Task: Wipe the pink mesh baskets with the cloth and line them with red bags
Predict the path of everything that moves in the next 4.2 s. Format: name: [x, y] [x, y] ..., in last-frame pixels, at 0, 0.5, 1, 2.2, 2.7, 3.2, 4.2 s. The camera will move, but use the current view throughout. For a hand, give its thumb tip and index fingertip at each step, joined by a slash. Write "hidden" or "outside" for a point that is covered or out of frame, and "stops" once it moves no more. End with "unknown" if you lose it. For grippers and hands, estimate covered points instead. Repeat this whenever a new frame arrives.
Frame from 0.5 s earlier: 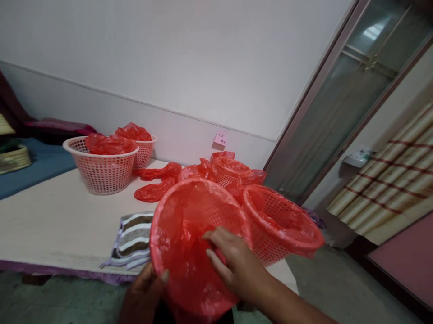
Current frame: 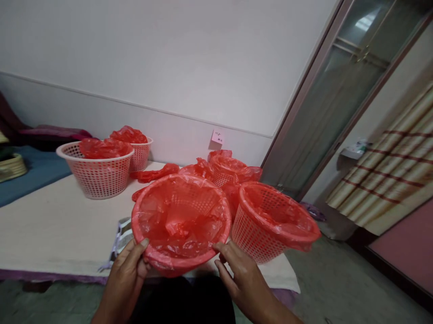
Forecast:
pink mesh basket with red liner: [181, 222] [180, 229] [185, 222] [191, 194] [188, 187] [189, 184] [189, 173]
left hand: [154, 241]/[153, 236] [150, 258]/[148, 252] [153, 244]/[155, 246] [159, 249]/[161, 250] [159, 246]/[160, 248] [158, 248]/[161, 247] [164, 249]/[164, 243]
right hand: [221, 261]/[210, 248] [225, 265]/[216, 246] [217, 254]/[210, 254] [213, 204]/[214, 204] [205, 190]/[208, 189] [201, 184]/[206, 182] [197, 175]/[202, 172]

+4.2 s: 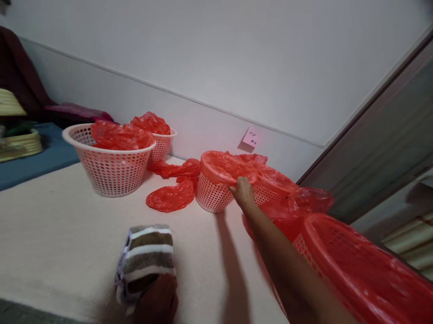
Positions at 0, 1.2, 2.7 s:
right hand: [229, 186]/[237, 183] [239, 191]/[244, 179] [214, 266]/[209, 259]

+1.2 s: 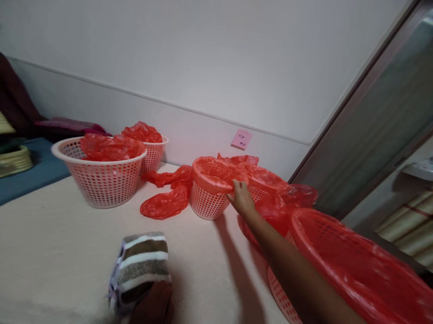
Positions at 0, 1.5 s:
right hand: [229, 193]/[233, 181] [211, 269]/[206, 263]

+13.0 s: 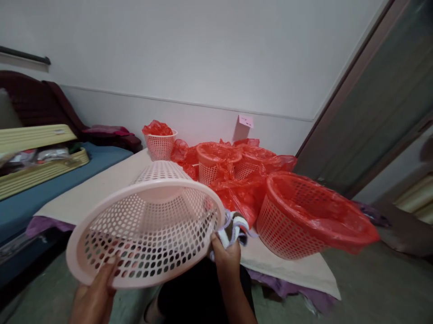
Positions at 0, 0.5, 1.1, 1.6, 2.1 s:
pale pink mesh basket: [152, 225] [153, 212] [155, 219] [156, 222] [156, 225]
striped cloth: [232, 229] [223, 239] [204, 256] [219, 245] [215, 249]
left hand: [119, 251]/[120, 245] [140, 261]/[141, 256] [162, 269]/[161, 260] [151, 261]/[149, 253] [148, 259]/[144, 250]
right hand: [212, 233]/[216, 226] [207, 239]/[216, 227] [188, 254]/[193, 244] [200, 245]/[207, 235] [195, 250]/[202, 249]

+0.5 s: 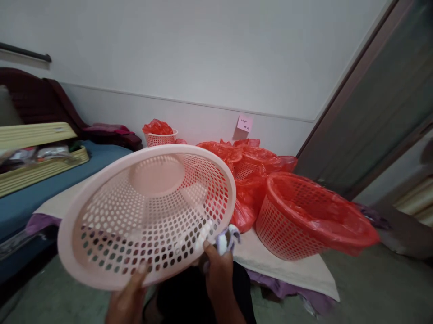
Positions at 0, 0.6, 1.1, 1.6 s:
pale pink mesh basket: [152, 212] [154, 218] [155, 222] [155, 224]
striped cloth: [222, 239] [203, 255] [218, 245] [214, 249]
left hand: [138, 260]/[139, 255] [160, 269]/[159, 259] [149, 261]/[147, 253] [147, 258]/[142, 250]
right hand: [206, 239]/[215, 227] [186, 254]/[192, 244] [199, 245]/[206, 235] [194, 250]/[201, 249]

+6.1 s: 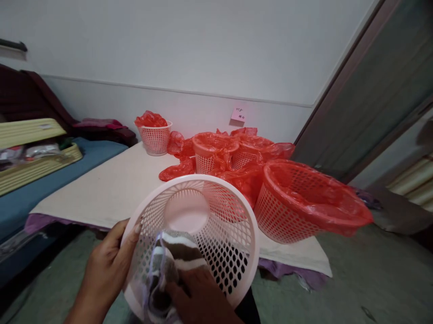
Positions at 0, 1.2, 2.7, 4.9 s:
pale pink mesh basket: [193, 238] [195, 236] [191, 231] [175, 228]
striped cloth: [170, 268] [168, 272] hidden [155, 251]
left hand: [139, 227]/[141, 217] [141, 235]/[141, 224] [138, 225]/[141, 213] [112, 236]/[114, 232]
right hand: [172, 301]/[166, 291] [178, 306]/[179, 302] unknown

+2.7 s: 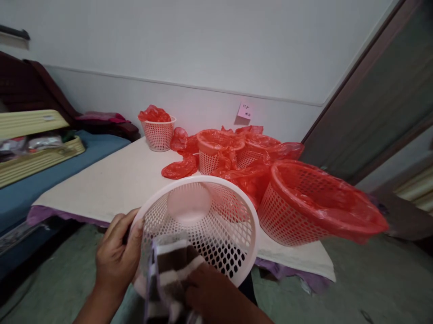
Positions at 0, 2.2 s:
pale pink mesh basket: [196, 232] [179, 227]
left hand: [142, 224]/[144, 212] [115, 235]/[116, 230]

